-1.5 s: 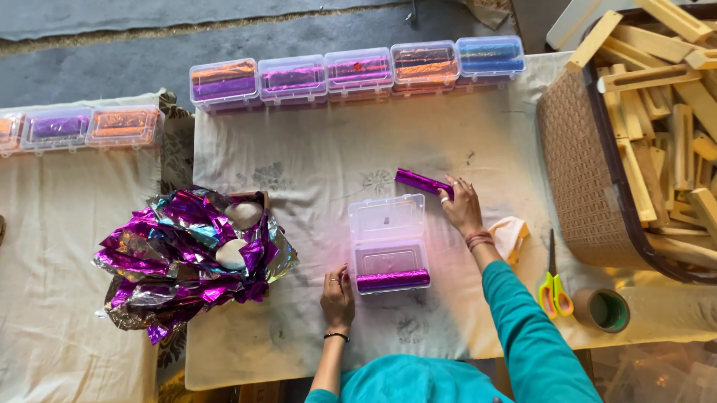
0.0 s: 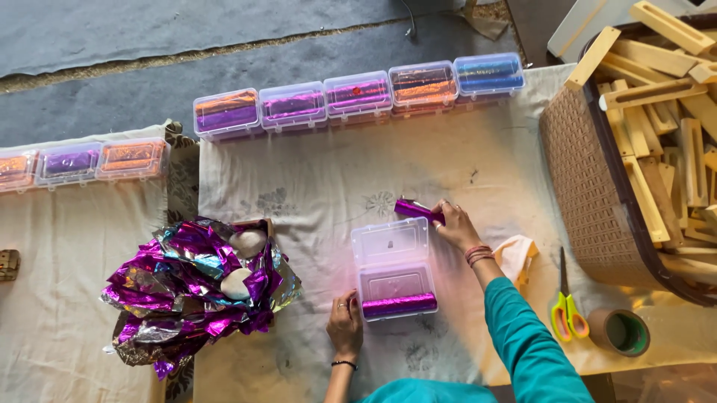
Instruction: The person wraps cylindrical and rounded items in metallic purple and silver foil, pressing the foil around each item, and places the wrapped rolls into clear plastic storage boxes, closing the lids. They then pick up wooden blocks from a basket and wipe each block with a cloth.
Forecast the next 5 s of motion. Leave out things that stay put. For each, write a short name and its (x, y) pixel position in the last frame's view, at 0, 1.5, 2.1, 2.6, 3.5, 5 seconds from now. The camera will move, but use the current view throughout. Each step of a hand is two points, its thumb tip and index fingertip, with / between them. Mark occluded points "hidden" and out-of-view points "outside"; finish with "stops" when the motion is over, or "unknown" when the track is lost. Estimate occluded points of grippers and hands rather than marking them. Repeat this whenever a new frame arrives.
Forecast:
purple foil-wrapped roll: (420, 212) (388, 286) (389, 288) stops
left hand: (352, 299)/(354, 291) (359, 302)/(354, 285) (359, 305)/(361, 286) (368, 310)/(355, 287) (373, 317)/(358, 290) (382, 326)/(333, 290)
right hand: (434, 221)/(435, 211) (400, 287)/(389, 278) (398, 289)/(388, 278) (453, 286)/(452, 278) (416, 312)/(422, 281) (428, 274)/(414, 280)

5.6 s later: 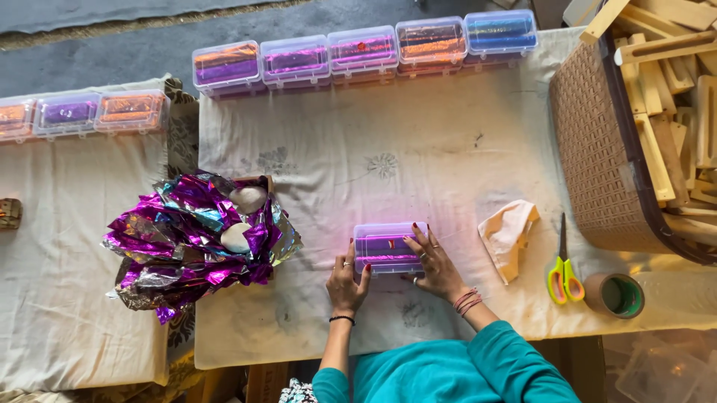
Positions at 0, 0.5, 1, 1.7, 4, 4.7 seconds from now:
purple foil-wrapped roll: (390, 244) (391, 237) hidden hidden (505, 14) (505, 14)
clear plastic box with hinged lid: (391, 249) (391, 243) (429, 206) (473, 106) (503, 20) (503, 20)
left hand: (370, 265)/(352, 240) (366, 262)/(354, 250) (395, 259)/(367, 239) (399, 265)/(373, 246) unknown
right hand: (404, 279)/(405, 238) (403, 271)/(408, 235) (433, 239)/(450, 210) (492, 134)/(504, 104) (641, 150)/(649, 136) (708, 158)/outside

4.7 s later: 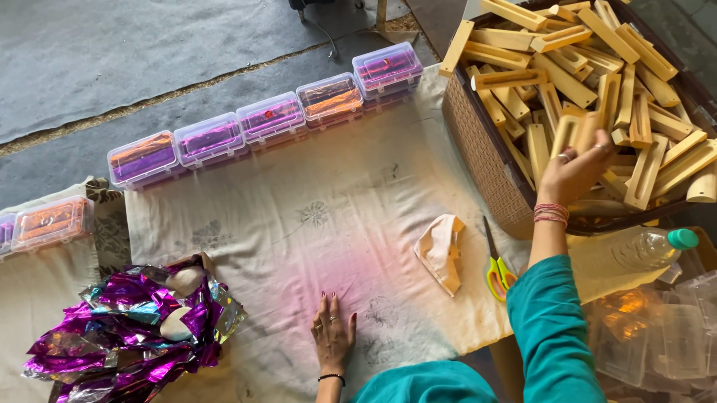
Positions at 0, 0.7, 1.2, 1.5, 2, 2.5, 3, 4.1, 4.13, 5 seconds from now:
slotted wooden block: hidden hidden hidden hidden hidden (509, 107) (525, 117) (339, 300) (340, 298) (335, 286)
slotted wooden block: hidden hidden hidden hidden hidden hidden hidden (350, 334) (348, 336) (395, 307)
pale pink wiping cloth: (439, 252) (439, 252) (439, 252) (439, 252) (439, 252) (439, 252) (439, 252) (439, 252) (439, 252) (388, 250)
left hand: (353, 315)/(332, 295) (354, 317)/(333, 297) (353, 316)/(332, 296) (352, 315)/(332, 295) (351, 314)/(331, 295) (352, 314)/(333, 295) (352, 314)/(333, 296) (328, 301)/(347, 290) (328, 301)/(347, 291) (325, 290)/(339, 286)
right hand: (574, 153)/(594, 135) (553, 131)/(570, 109) (563, 124)/(596, 103) (563, 122)/(581, 105) (570, 123)/(593, 105) (498, 112)/(513, 111) (505, 124)/(531, 120) (352, 336)/(346, 329) (353, 329)/(348, 320) (388, 260)/(390, 238)

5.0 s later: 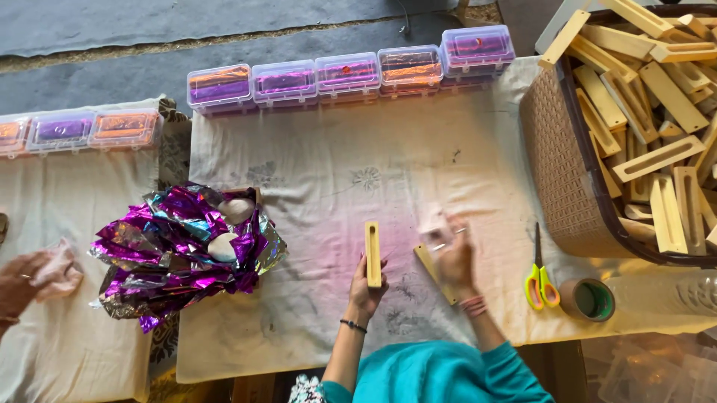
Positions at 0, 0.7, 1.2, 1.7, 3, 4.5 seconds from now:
slotted wooden block: (373, 254) (376, 244) (391, 249) (387, 249) (402, 249) (414, 245)
pale pink wiping cloth: (437, 229) (387, 221) (406, 221) (401, 225) (410, 219) (418, 212)
left hand: (362, 255)/(376, 256) (358, 246)/(372, 241) (378, 252)/(392, 253) (376, 252)/(389, 252) (395, 262)/(397, 253) (401, 266)/(410, 263)
right hand: (434, 240)/(440, 219) (382, 249)/(379, 228) (407, 237)/(403, 226) (401, 243)/(397, 232) (422, 216)/(408, 213) (437, 209)/(423, 209)

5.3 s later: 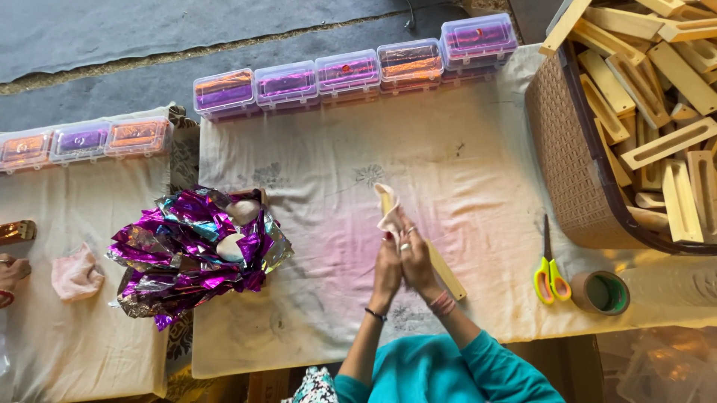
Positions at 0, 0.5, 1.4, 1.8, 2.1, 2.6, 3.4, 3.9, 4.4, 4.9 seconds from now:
slotted wooden block: (389, 218) (410, 256) (368, 233) (393, 235) (377, 220) (359, 222) (364, 234) (380, 230) (375, 223) (406, 232)
pale pink wiping cloth: (389, 209) (413, 214) (400, 254) (407, 233) (381, 242) (366, 245) (376, 257) (373, 244) (370, 237) (423, 216)
left hand: (390, 236)/(404, 233) (409, 267)/(415, 270) (364, 234)/(381, 231) (385, 245)/(405, 254) (370, 234)/(389, 238) (362, 232)/(374, 235) (352, 234)/(372, 229) (379, 239)/(388, 229) (369, 237)/(381, 243) (403, 250)/(398, 235)
right hand: (404, 238)/(402, 212) (433, 208)/(426, 204) (421, 232)/(419, 228) (408, 236)/(418, 222) (391, 251)/(386, 234) (380, 259)/(367, 235) (381, 264)/(374, 248) (390, 246)/(380, 223) (388, 243)/(385, 216) (428, 207)/(426, 203)

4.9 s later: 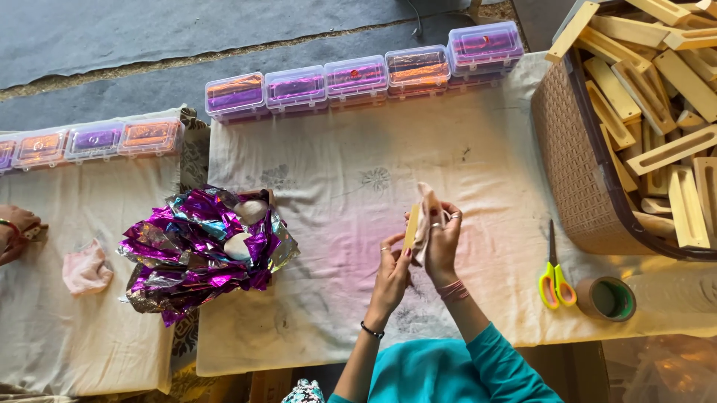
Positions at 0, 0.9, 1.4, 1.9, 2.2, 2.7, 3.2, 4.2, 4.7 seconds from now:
slotted wooden block: (410, 233) (416, 238) (405, 231) (406, 231) (395, 233) (378, 229) (382, 231) (399, 232) (357, 210)
pale pink wiping cloth: (428, 217) (424, 210) (415, 229) (408, 209) (401, 225) (402, 249) (396, 252) (410, 219) (425, 236)
left hand: (408, 251)/(402, 236) (410, 250)/(416, 240) (398, 238)/(393, 216) (400, 246)/(407, 236) (392, 239)/(392, 221) (373, 236)/(390, 225) (379, 245)/(390, 234) (389, 246)/(403, 237) (351, 217)/(360, 213)
right hand: (432, 208)/(431, 204) (429, 221)/(429, 199) (417, 232)/(417, 215) (412, 225)/(413, 203) (407, 244)/(405, 217) (405, 252)/(411, 231) (402, 262)/(391, 234) (411, 233)/(405, 212) (426, 247)/(419, 230)

